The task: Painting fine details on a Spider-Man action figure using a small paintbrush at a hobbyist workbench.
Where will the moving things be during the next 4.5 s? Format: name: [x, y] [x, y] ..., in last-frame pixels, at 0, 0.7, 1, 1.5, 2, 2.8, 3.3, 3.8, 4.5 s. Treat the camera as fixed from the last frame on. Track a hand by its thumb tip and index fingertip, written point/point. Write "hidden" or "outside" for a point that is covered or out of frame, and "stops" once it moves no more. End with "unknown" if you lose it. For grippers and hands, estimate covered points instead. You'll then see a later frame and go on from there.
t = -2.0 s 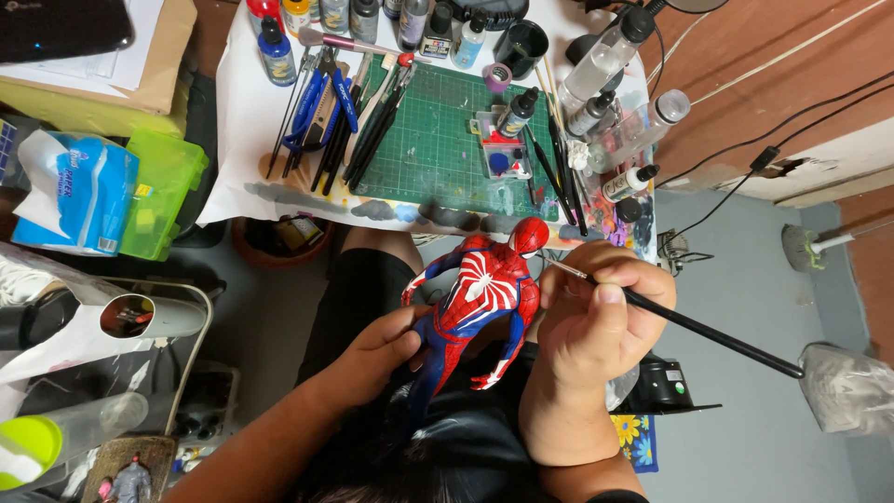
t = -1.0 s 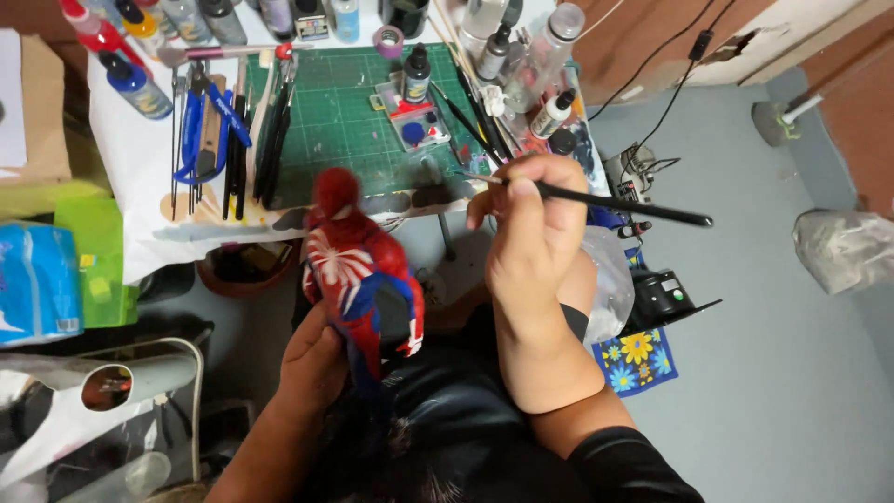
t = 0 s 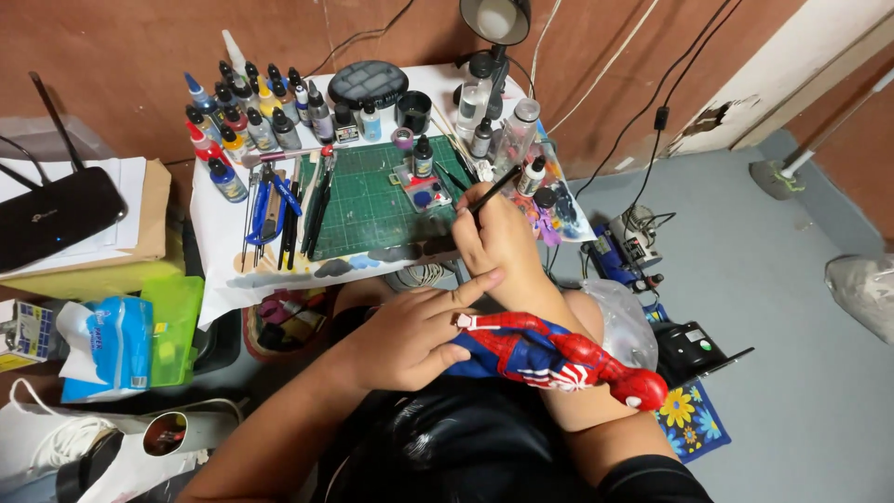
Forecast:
Spider-Man action figure: [528, 352] [522, 321] [535, 299] [472, 233] [441, 244] [471, 291] stops
black fine-tip paintbrush: [486, 197] [507, 171] [513, 156] [580, 189] [670, 231] [587, 311] [578, 319] stops
left hand: [473, 354]/[482, 321] [478, 326]/[501, 297] [478, 308]/[505, 278] [427, 260]/[448, 231] [415, 278]/[433, 256] [444, 317]/[469, 302] stops
right hand: [459, 211]/[460, 206] [477, 189]/[476, 186] [491, 165]/[493, 170] [539, 184]/[549, 198] [628, 216]/[637, 208] [553, 281]/[568, 274] [536, 280]/[549, 277] [533, 281]/[545, 276] [534, 281]/[542, 274]

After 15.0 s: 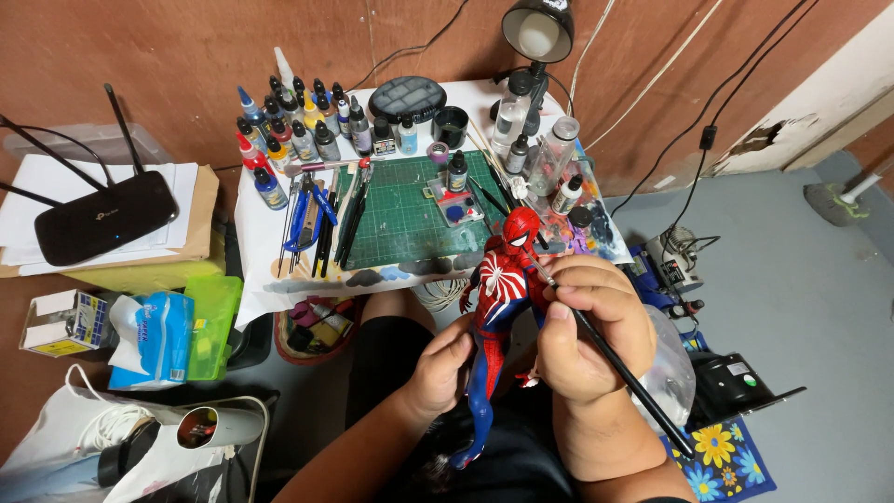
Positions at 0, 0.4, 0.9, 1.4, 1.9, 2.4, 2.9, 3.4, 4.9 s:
Spider-Man action figure: [494, 316] [493, 310] [488, 292] [495, 315] [491, 367] [494, 366] stops
black fine-tip paintbrush: [608, 348] [627, 342] [662, 324] [704, 241] [675, 232] [661, 236] [658, 235] [652, 228] [655, 241]
left hand: [467, 337]/[491, 316] [466, 332]/[489, 315] [464, 320]/[482, 302] [462, 341]/[477, 331] [445, 398]/[472, 386] [450, 399]/[478, 390] [453, 398]/[481, 391] [451, 399]/[480, 398] [451, 410]/[477, 405]
right hand: [559, 300]/[566, 300] [581, 301]/[587, 299] [617, 287]/[629, 281] [671, 231]/[653, 226] [644, 234]/[622, 232] [612, 241]/[604, 240] [604, 240]/[600, 242] stops

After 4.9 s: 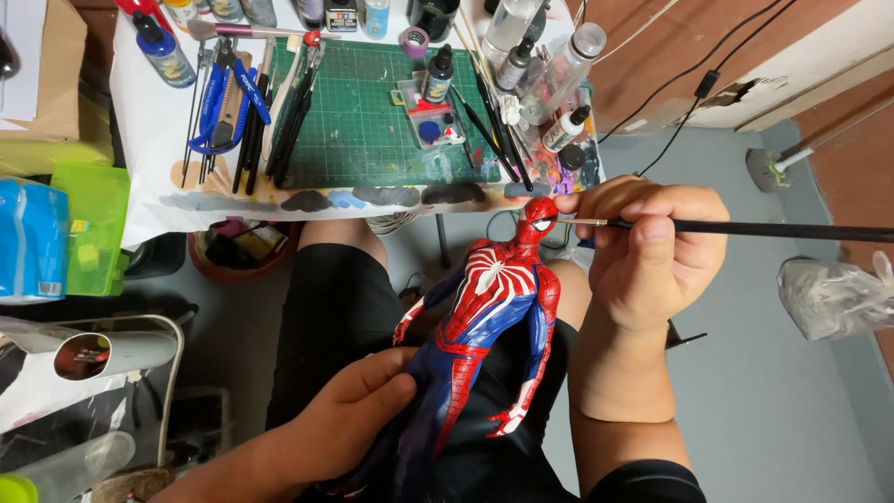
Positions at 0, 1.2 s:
Spider-Man action figure: [471, 328] [444, 303]
black fine-tip paintbrush: [729, 229] [741, 196]
left hand: [412, 383]/[440, 373] [402, 343]/[427, 334]
right hand: [652, 218]/[639, 218] [722, 193]/[679, 189]

